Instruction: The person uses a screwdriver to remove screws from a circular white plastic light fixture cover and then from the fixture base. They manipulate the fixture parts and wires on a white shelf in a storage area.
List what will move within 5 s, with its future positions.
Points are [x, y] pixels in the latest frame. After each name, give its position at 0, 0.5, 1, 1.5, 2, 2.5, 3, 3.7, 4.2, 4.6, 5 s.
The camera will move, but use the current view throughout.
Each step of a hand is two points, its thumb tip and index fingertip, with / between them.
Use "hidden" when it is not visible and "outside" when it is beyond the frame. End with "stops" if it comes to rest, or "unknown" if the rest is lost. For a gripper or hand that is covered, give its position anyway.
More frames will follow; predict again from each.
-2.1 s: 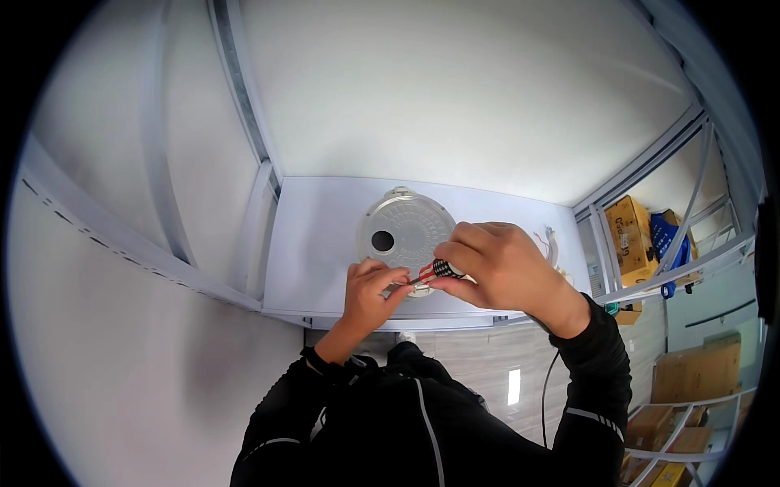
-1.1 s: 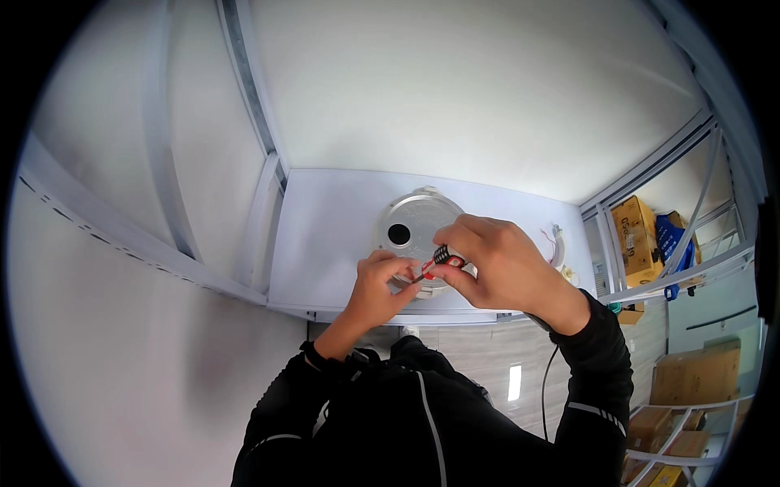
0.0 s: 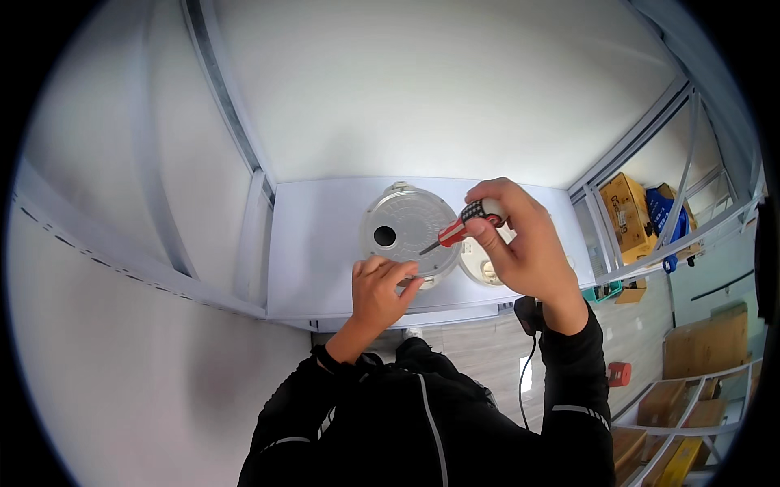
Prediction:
red, white and black screwdriver: [458, 229] [494, 247] [501, 250] [498, 248] [514, 245] [523, 244] [519, 248] [498, 250] [491, 255] stops
left hand: [419, 280]/[415, 271] [428, 265]/[426, 265] [415, 251]/[412, 251] [388, 258]/[387, 254] [407, 255]/[403, 253] [421, 264]/[421, 259] [397, 275]/[399, 268] [397, 279]/[403, 268] [403, 278]/[408, 269] stops
right hand: [466, 225]/[473, 200] [504, 247]/[511, 225] [510, 255]/[516, 230] [509, 251]/[513, 225] [522, 247]/[528, 223] [530, 247]/[536, 224] [526, 249]/[531, 226] [504, 252]/[512, 226] [497, 259]/[505, 231] stops

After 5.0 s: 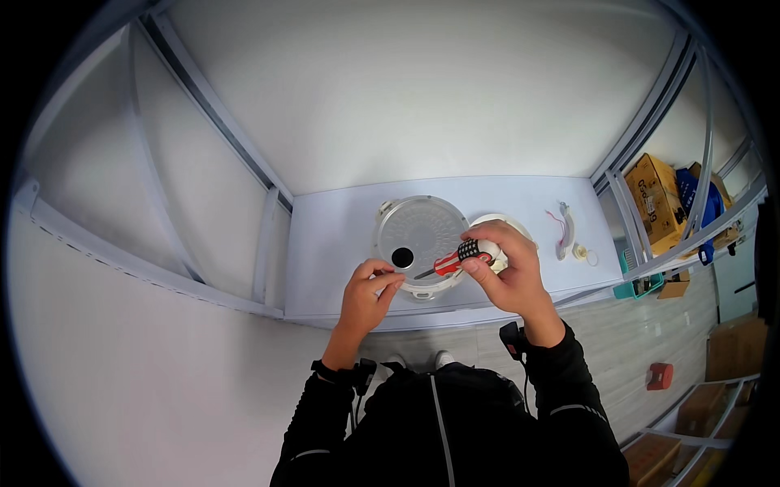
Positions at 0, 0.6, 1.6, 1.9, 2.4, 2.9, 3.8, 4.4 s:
red, white and black screwdriver: [453, 261] [447, 260] [417, 253] [409, 255] [417, 251] [396, 255] [404, 260] [402, 253]
right hand: [463, 263]/[468, 234] [455, 263]/[460, 233] [419, 264]/[414, 232] [413, 262]/[394, 233] [394, 272]/[400, 224] [393, 270]/[379, 230] [394, 274]/[400, 242] [403, 263]/[400, 236]

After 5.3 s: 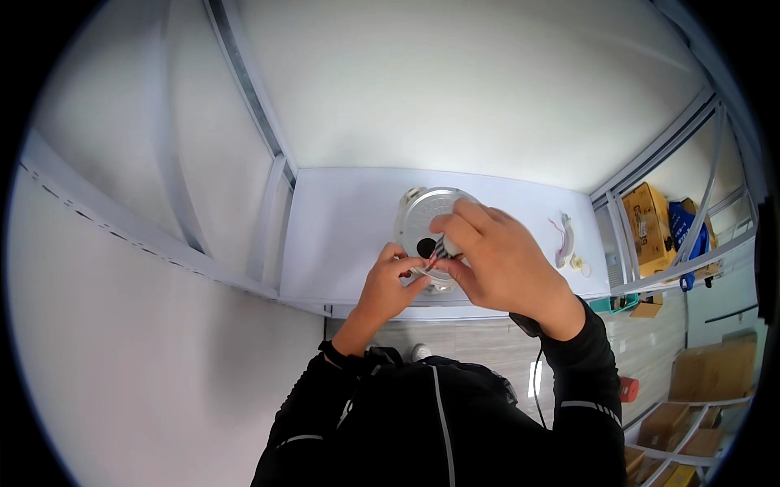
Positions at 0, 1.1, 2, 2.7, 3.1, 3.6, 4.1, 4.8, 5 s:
red, white and black screwdriver: [439, 251] [442, 260] [434, 256] [442, 251] [442, 260] [443, 252] [450, 249] [569, 267] [578, 292]
left hand: [429, 279]/[426, 263] [428, 277]/[422, 267] [427, 276]/[419, 268] [427, 275]/[419, 267] [427, 277]/[420, 268] [427, 276]/[422, 266] [425, 274]/[422, 264] [411, 261]/[411, 250] [405, 258]/[405, 243]
right hand: [443, 264]/[440, 233] [437, 276]/[440, 246] [427, 270]/[434, 237] [438, 259]/[446, 233] [439, 276]/[440, 242] [431, 258]/[444, 227] [456, 254]/[454, 230] [601, 243]/[597, 234] [585, 265]/[590, 262]

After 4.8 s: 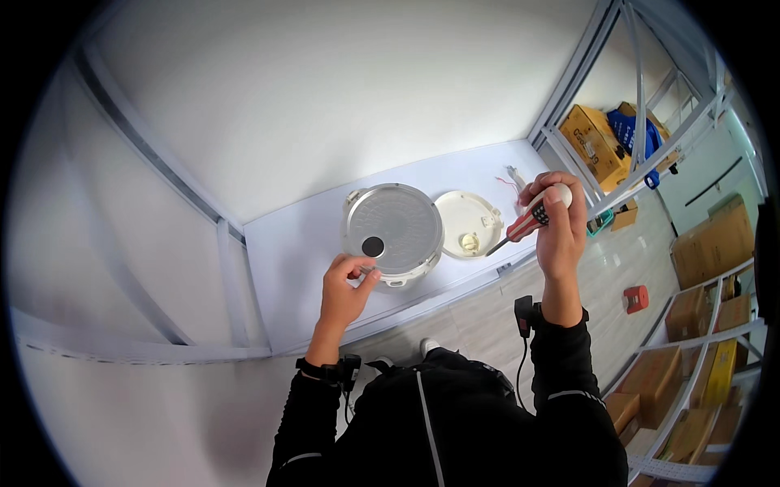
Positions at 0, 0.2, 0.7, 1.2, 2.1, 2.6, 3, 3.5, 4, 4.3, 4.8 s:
red, white and black screwdriver: [526, 223] [550, 238] [591, 208] [607, 195] [537, 200] [532, 199] [521, 206] [505, 209] [507, 209] [511, 208] [514, 207]
left hand: [377, 273]/[373, 263] [371, 273]/[365, 259] [439, 256]/[430, 247] [471, 257]/[468, 252] [466, 267]/[457, 264] [464, 265]/[457, 263] [463, 250]/[462, 243] [439, 264]/[426, 240] [457, 260]/[457, 249] [469, 258]/[463, 246] [470, 267]/[449, 242]
right hand: [549, 188]/[542, 180] [543, 212]/[547, 207] [555, 209]/[558, 204] [575, 195]/[576, 191] [529, 201]/[538, 195] [528, 201]/[538, 203] [510, 213]/[522, 212] [493, 228]/[499, 218] [490, 229]/[497, 222] [496, 230]/[500, 219] [531, 220]/[537, 198]

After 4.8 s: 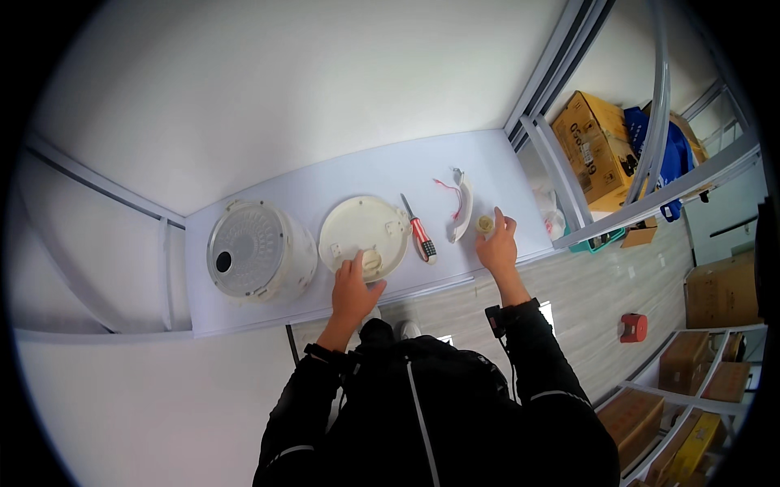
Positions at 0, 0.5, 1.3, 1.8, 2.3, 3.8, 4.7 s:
round white plastic cover: [363, 237] [364, 239] [370, 243] [369, 242] [363, 236] [401, 234] [413, 228]
curved white handle with red wires: [464, 206] [464, 206] [464, 206] [464, 206] [466, 197] [475, 251] [483, 266]
small yellowish cap: [485, 224] [483, 228] [477, 237] [477, 237] hidden hidden hidden
left hand: [382, 284]/[361, 253] [386, 284]/[363, 252] [392, 291]/[367, 257] [389, 291]/[365, 256] [364, 275]/[330, 261] [346, 255]/[340, 222] [361, 237]/[355, 211]
right hand: [482, 235]/[497, 208] [477, 239]/[489, 218] [470, 245]/[483, 231] [466, 235]/[483, 219] [454, 213]/[474, 210] [466, 241]/[453, 230] [463, 251]/[443, 239]

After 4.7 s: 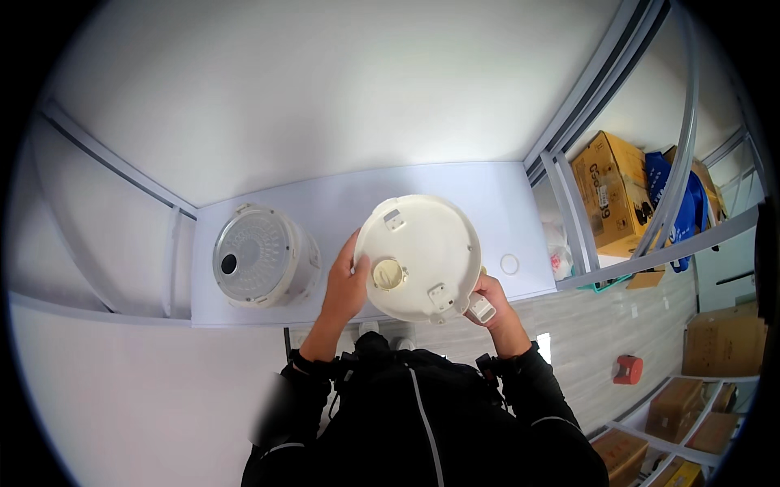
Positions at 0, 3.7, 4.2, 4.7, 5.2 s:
round white plastic cover: [417, 258] [412, 275] [407, 276] [401, 265] [406, 268]
left hand: [365, 258]/[363, 231] [357, 273]/[353, 238] [356, 273]/[348, 240] [384, 270]/[345, 236] [387, 273]/[349, 237]

